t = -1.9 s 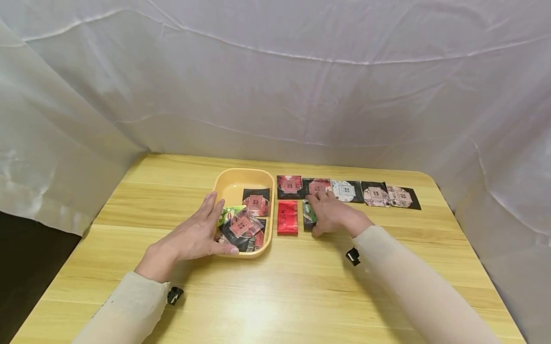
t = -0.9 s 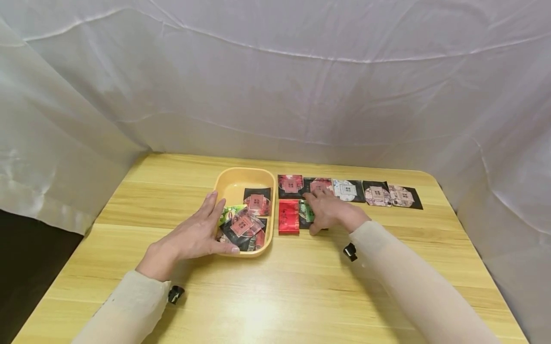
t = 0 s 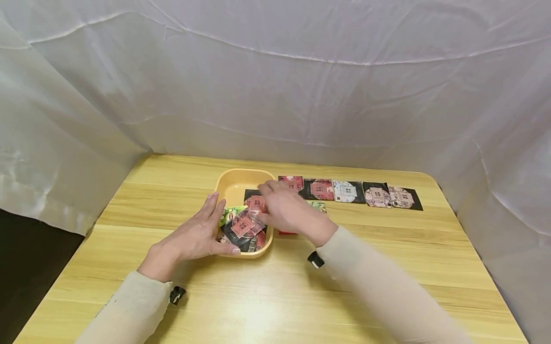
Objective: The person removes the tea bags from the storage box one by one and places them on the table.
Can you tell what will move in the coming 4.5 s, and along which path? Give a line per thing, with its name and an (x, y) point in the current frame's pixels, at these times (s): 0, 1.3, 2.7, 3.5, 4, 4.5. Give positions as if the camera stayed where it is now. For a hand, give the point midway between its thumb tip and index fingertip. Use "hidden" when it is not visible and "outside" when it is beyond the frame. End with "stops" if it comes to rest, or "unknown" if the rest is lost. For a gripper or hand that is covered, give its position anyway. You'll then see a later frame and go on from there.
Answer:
black tea bag with red label: (243, 227) hidden (228, 230) (227, 235) (240, 229) (242, 213)
right hand: (259, 201) (234, 214) (231, 223) (229, 224) (241, 222) (245, 209)

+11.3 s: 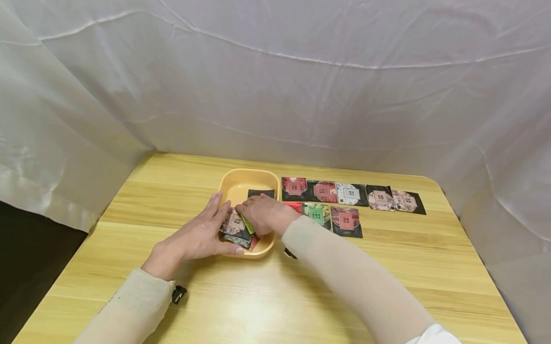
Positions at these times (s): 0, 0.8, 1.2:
yellow-green Lipton tea bag: (247, 223) (247, 218) (260, 212)
right hand: (248, 221) (246, 214) (259, 206)

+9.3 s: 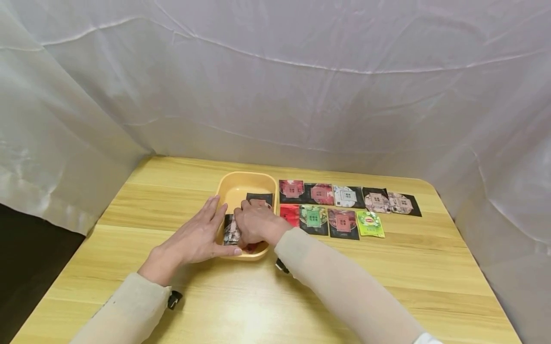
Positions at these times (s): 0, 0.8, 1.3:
black tea bag with beige label: (232, 229) (235, 228) (240, 215)
right hand: (240, 230) (242, 226) (244, 213)

